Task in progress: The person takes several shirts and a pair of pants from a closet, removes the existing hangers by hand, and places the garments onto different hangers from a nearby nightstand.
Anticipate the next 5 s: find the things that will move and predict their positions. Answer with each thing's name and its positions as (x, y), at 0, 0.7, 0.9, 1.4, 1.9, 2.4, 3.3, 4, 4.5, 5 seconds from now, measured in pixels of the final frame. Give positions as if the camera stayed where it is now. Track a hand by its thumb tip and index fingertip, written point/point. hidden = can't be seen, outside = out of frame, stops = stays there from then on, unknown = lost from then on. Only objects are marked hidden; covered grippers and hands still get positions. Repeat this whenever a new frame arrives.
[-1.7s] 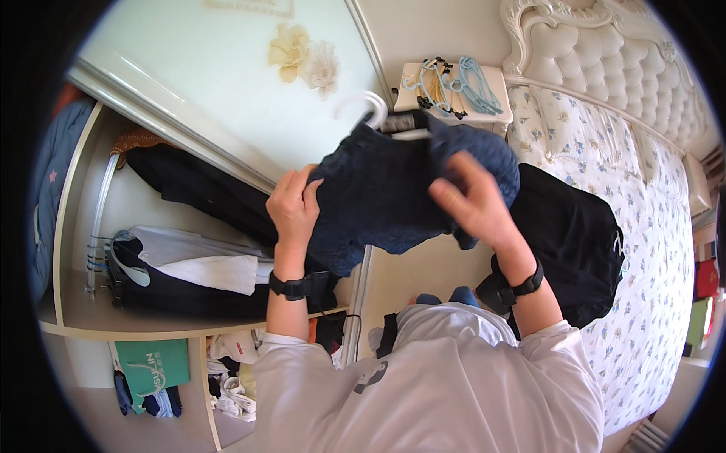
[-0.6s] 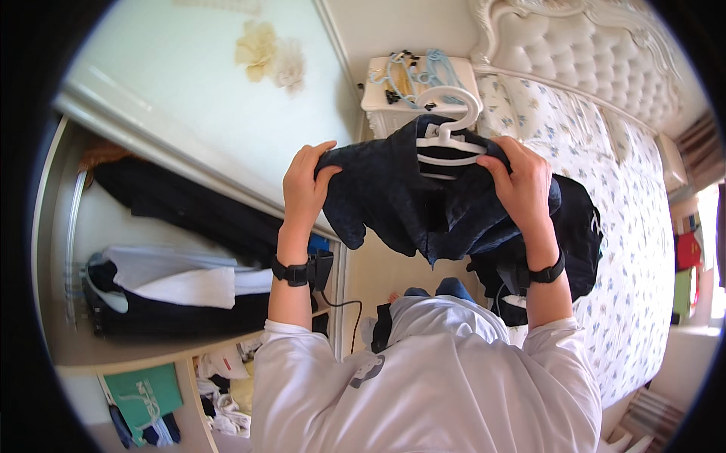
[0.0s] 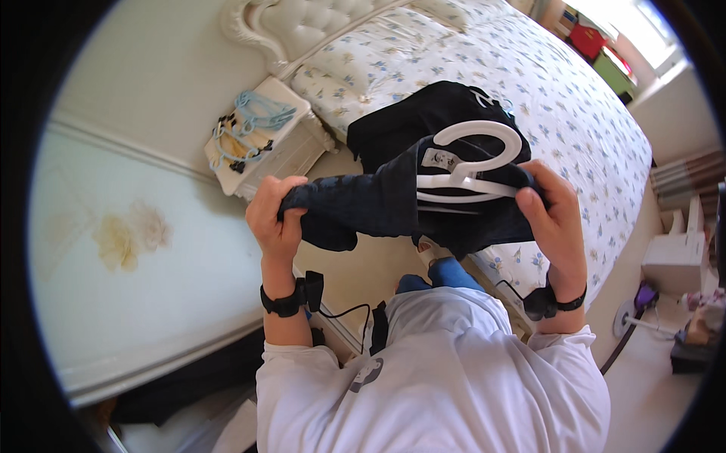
navy patterned shirt on white hanger: (403, 204) (471, 116) (467, 130) (460, 138) stops
left hand: (311, 196)/(299, 182) (432, 65)/(430, 59) (449, 110)/(450, 110) (453, 152)/(450, 150) (456, 140)/(455, 138) stops
right hand: (512, 194)/(519, 183) (515, 89)/(519, 86) (486, 133)/(487, 132) (461, 139)/(463, 141) (464, 149)/(467, 153) (461, 147)/(463, 150) stops

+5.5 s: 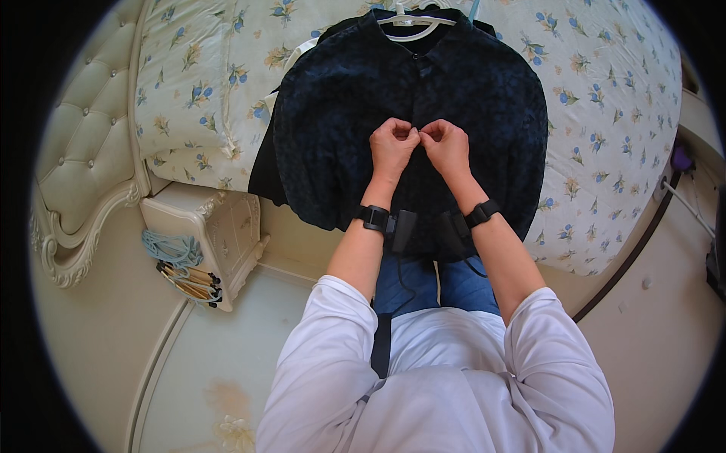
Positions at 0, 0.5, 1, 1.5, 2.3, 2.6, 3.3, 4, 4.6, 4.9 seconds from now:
navy patterned shirt on white hanger: (415, 116) (419, 124) (419, 126) (419, 126) (420, 125) (420, 126) (402, 139) (329, 431) (367, 449) outside
left hand: (416, 128)/(410, 127) (411, 101)/(411, 96) (417, 84)/(418, 79) (416, 90)/(414, 87) (421, 86)/(417, 85) (419, 89)/(415, 87) (417, 169)/(411, 168) (308, 435)/(305, 439) outside outside
right hand: (421, 131)/(425, 132) (428, 108)/(431, 110) (424, 92)/(433, 88) (427, 93)/(428, 88) (425, 91)/(430, 89) (426, 87)/(423, 91) (465, 97)/(464, 76) outside outside outside

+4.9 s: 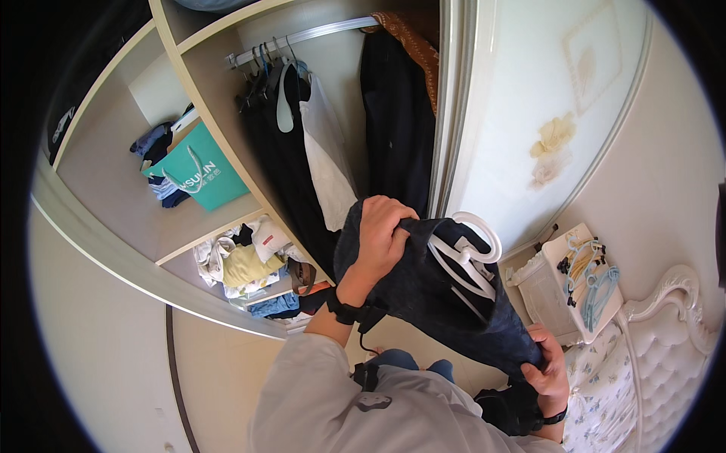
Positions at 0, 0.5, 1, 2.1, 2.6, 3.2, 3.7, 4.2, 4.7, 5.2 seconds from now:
navy patterned shirt on white hanger: (442, 292) (441, 245) (385, 148) (394, 118) (380, 116) (409, 88) stops
white T-shirt on thin blue hanger: (327, 164) (327, 164) (327, 164) (327, 164) (327, 164) (344, 150) (354, 137) (354, 146) (334, 134) (341, 124)
light blue hanger with black pants: (285, 111) (285, 111) (285, 111) (285, 111) (285, 111) (285, 111) (288, 109) (348, 92) (338, 108) (345, 106)
left hand: (411, 223)/(412, 217) (383, 154)/(373, 133) (344, 146)/(328, 125) (413, 88)/(403, 70) (367, 137)/(361, 116) (318, 150)/(316, 137) (311, 125)/(285, 114) (347, 116)/(340, 100) (320, 138)/(309, 119) (341, 151)/(330, 137)
right hand: (518, 369)/(521, 342) (472, 269)/(470, 237) (370, 100)/(370, 82) (412, 62)/(420, 58) (388, 80)/(383, 62) (344, 111)/(334, 108) (379, 102)/(371, 98) (366, 95)/(365, 96) (359, 112)/(357, 95) (338, 127)/(330, 105)

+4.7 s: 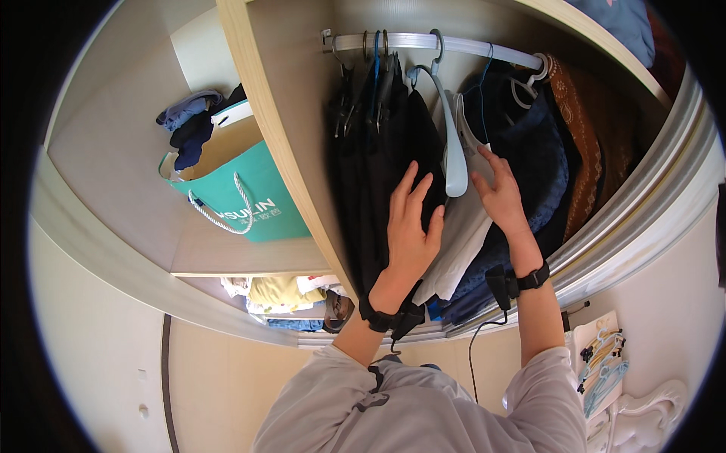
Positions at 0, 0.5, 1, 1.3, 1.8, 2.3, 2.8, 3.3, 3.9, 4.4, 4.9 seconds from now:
black top on white hanger: hidden hidden outside outside outside outside outside outside outside outside (504, 447)
white T-shirt on thin blue hanger: (465, 221) (475, 254) (438, 259) stops
light blue hanger with black pants: (454, 159) (474, 169) (443, 163) stops
left hand: (436, 209)/(430, 178) (450, 226)/(442, 204) (527, 340)/(529, 335) (520, 437)/(527, 438) outside outside outside outside outside outside (511, 415)/(531, 398)
right hand: (479, 176)/(481, 150) (454, 193)/(453, 159) (533, 326)/(529, 319) (536, 432)/(532, 426) outside outside outside outside outside outside outside

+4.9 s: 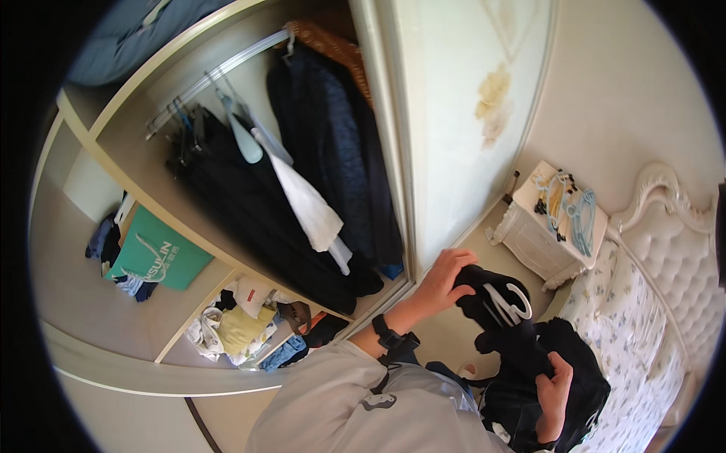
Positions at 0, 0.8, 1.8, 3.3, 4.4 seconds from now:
black top on white hanger: (510, 328) (451, 239) (330, 143) hidden hidden
black collared shirt on white hanger: (573, 385) (573, 385) (573, 385) (573, 385) (538, 397)
white T-shirt on thin blue hanger: (304, 204) (304, 204) (259, 163) hidden hidden
left hand: (476, 292)/(477, 264) (388, 169)/(366, 138) (284, 178)/(265, 176) (565, 395)/(571, 392) (552, 401)/(554, 398)
right hand: (542, 379)/(542, 371) (520, 268)/(508, 251) (314, 68)/(322, 62) (547, 418)/(547, 414) (545, 452)/(548, 451)

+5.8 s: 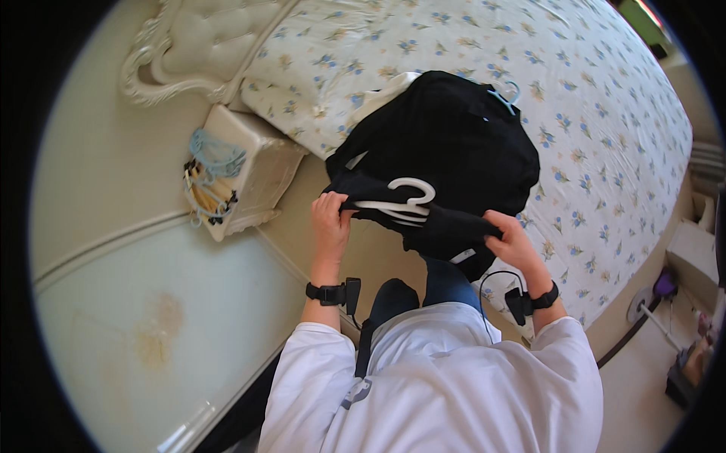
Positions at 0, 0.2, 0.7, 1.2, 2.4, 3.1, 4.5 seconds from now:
black collared shirt on white hanger: (425, 224) (387, 243) (268, 368) (273, 440) outside outside (234, 431)
white T-shirt on thin blue hanger: hidden (265, 443) (265, 443) (265, 443) (256, 444) (268, 419) (268, 419)
left hand: (354, 204)/(348, 198) (310, 239)/(300, 238) (242, 381)/(236, 385) (253, 435)/(250, 439) outside outside (276, 377)/(272, 371)
right hand: (491, 235)/(492, 228) (467, 237)/(474, 231) (283, 324)/(288, 317) (293, 443)/(280, 427) outside outside (269, 370)/(266, 366)

